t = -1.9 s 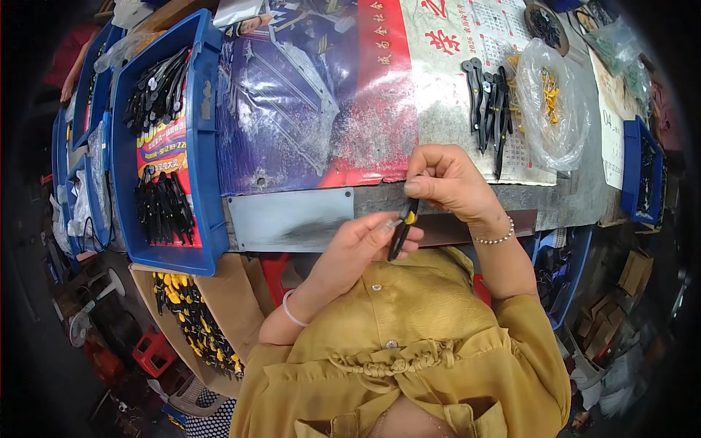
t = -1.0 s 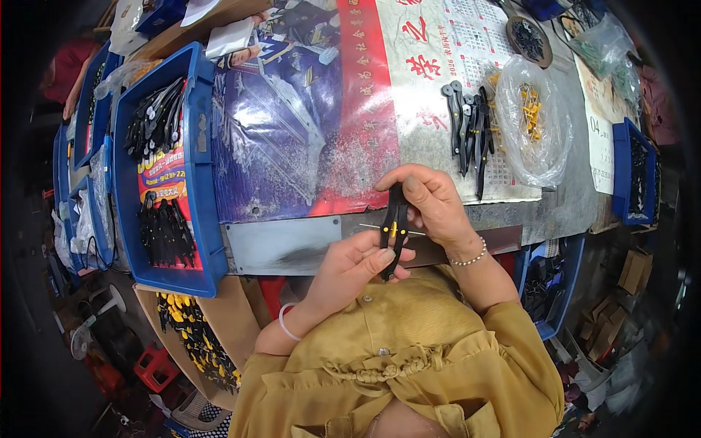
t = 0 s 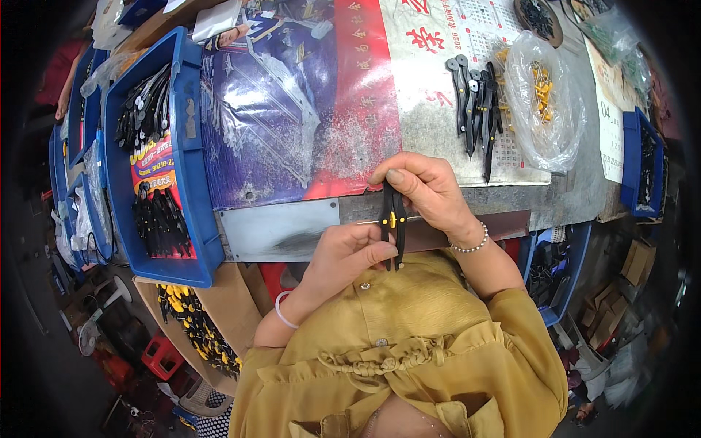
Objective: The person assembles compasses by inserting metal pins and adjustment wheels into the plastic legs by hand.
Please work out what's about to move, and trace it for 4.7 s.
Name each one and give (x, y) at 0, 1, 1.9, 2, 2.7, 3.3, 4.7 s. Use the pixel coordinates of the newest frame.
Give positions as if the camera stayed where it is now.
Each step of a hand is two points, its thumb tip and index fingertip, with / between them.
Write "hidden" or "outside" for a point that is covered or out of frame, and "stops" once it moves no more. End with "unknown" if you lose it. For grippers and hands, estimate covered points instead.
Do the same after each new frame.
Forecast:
black compass with yellow wheel: (393, 221) (403, 191) (411, 231) (413, 232) (391, 193) (386, 194) (390, 178)
left hand: (392, 249)/(387, 255) (394, 220)/(394, 222) (403, 249)/(399, 231) (406, 250)/(400, 232) (382, 208)/(381, 202) (378, 194)/(384, 181) outside
right hand: (388, 174)/(374, 180) (416, 141)/(397, 139) (422, 190)/(404, 183) (423, 192)/(404, 184) (397, 153)/(384, 149) (399, 162)/(388, 151) (417, 137)/(404, 132)

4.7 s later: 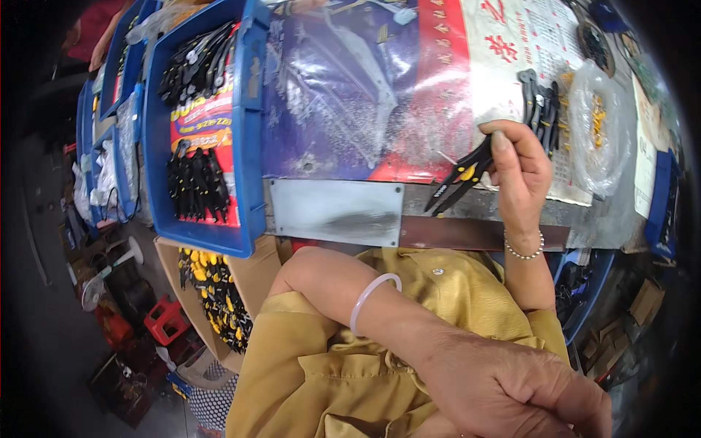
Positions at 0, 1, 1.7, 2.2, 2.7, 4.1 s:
black compass with yellow wheel: (466, 173) (447, 182) (438, 171) (445, 184) (443, 181) (432, 177)
right hand: (497, 139)/(484, 132) (465, 147)/(459, 137) (452, 149)/(448, 142) (464, 141)/(452, 137) (463, 130)/(445, 132) (453, 131)/(440, 132)

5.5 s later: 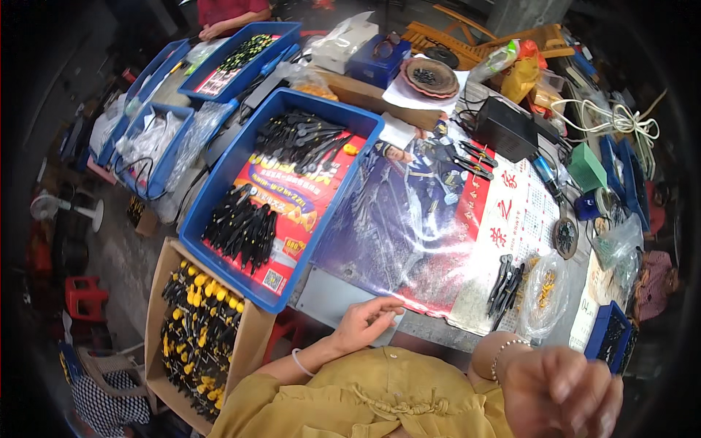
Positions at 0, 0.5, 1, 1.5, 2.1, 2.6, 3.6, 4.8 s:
black plastic compass leg: hidden hidden hidden hidden hidden (310, 158) (329, 167) (411, 311)
left hand: (391, 316)/(399, 302) (249, 317)/(254, 303) (278, 294)/(285, 284) (299, 296)/(306, 287) (235, 252)/(239, 245) (303, 182)/(307, 178) (309, 190)/(298, 191) (409, 307)/(413, 300)

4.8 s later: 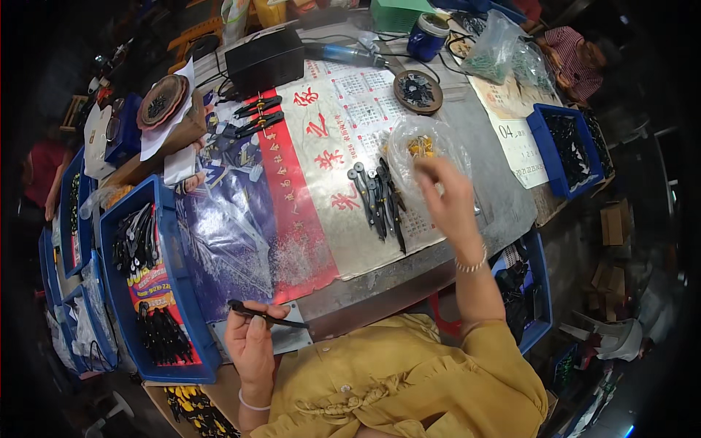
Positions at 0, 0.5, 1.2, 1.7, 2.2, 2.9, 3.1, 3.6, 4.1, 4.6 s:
black plastic compass leg: (266, 316) (267, 308) (402, 174) (394, 193) (290, 283) (276, 295) (274, 292) (283, 289) (305, 298) (325, 305)
yellow adjustment wheel on metal pin: hidden (454, 134) (476, 172) (468, 195) (335, 277) (298, 311) (296, 310) (301, 310) (321, 314) hidden
left hand: (259, 316)/(262, 305) (260, 306)/(268, 293) (406, 176)/(401, 174) (393, 195)/(396, 191) (279, 290)/(295, 280) (268, 300)/(281, 295) (266, 299)/(280, 294) (277, 296)/(286, 294) (301, 311)/(304, 304) (326, 317)/(318, 309)
right hand: (412, 190)/(408, 180) (461, 137)/(460, 135) (483, 166)/(484, 172) (479, 190)/(477, 192) (339, 272)/(332, 272) (302, 318)/(296, 301) (300, 318)/(293, 300) (305, 316)/(299, 303) (323, 322)/(319, 309) (339, 314)/(336, 304)

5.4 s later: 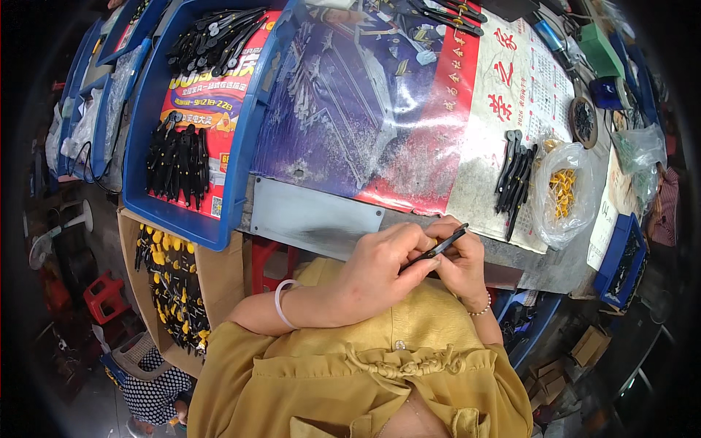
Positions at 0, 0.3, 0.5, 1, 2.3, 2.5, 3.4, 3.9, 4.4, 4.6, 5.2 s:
black plastic compass leg: (434, 250) (422, 221) (386, 199) (401, 207) (427, 249) (426, 245) (387, 209) (392, 219) (417, 231) (427, 240) (438, 250)
yellow adjustment wheel on metal pin: hidden (426, 234) (446, 229) (434, 236) (422, 255) (422, 253) (410, 247) (410, 251) (412, 245) (420, 249) (422, 243)
left hand: (431, 263)/(419, 253) (415, 236)/(414, 226) (377, 198)/(395, 203) (385, 208)/(406, 214) (419, 260)/(415, 253) (417, 257)/(414, 249) (371, 209)/(389, 217) (385, 219)/(391, 221) (408, 246)/(410, 232) (416, 253)/(416, 239) (426, 264)/(425, 250)
right hand: (422, 248)/(427, 234) (419, 243)/(423, 227) (441, 237)/(436, 223) (417, 250)/(422, 238) (410, 256)/(419, 239) (409, 252)/(418, 235) (401, 255)/(405, 254) (400, 260)/(412, 258) (405, 261)/(405, 244) (406, 245)/(420, 230) (403, 242)/(421, 236)

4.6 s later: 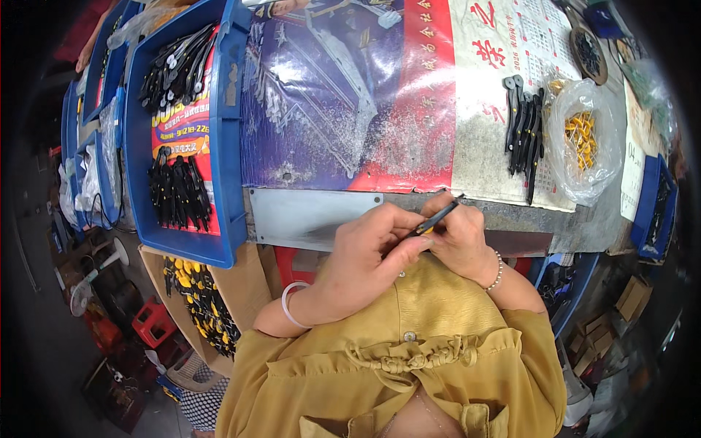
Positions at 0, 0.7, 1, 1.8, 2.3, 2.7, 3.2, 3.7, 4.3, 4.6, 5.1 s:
black plastic compass leg: (428, 223) (441, 234) (435, 228) (436, 231) (430, 229) (430, 224) (429, 223) stops
left hand: (418, 240)/(416, 223) (430, 251)/(425, 237) (429, 246)/(421, 236) (430, 248)/(419, 236) (423, 245)/(418, 231) (418, 246)/(415, 230) (418, 246)/(413, 230) (417, 245)/(411, 230) (417, 242)/(415, 216) (417, 242)/(410, 220) (419, 242)/(410, 229)
right hand: (413, 229)/(424, 211) (408, 227)/(427, 216) (415, 240)/(417, 222) (417, 239)/(416, 215) (411, 241)/(406, 220) (412, 242)/(399, 221) stops

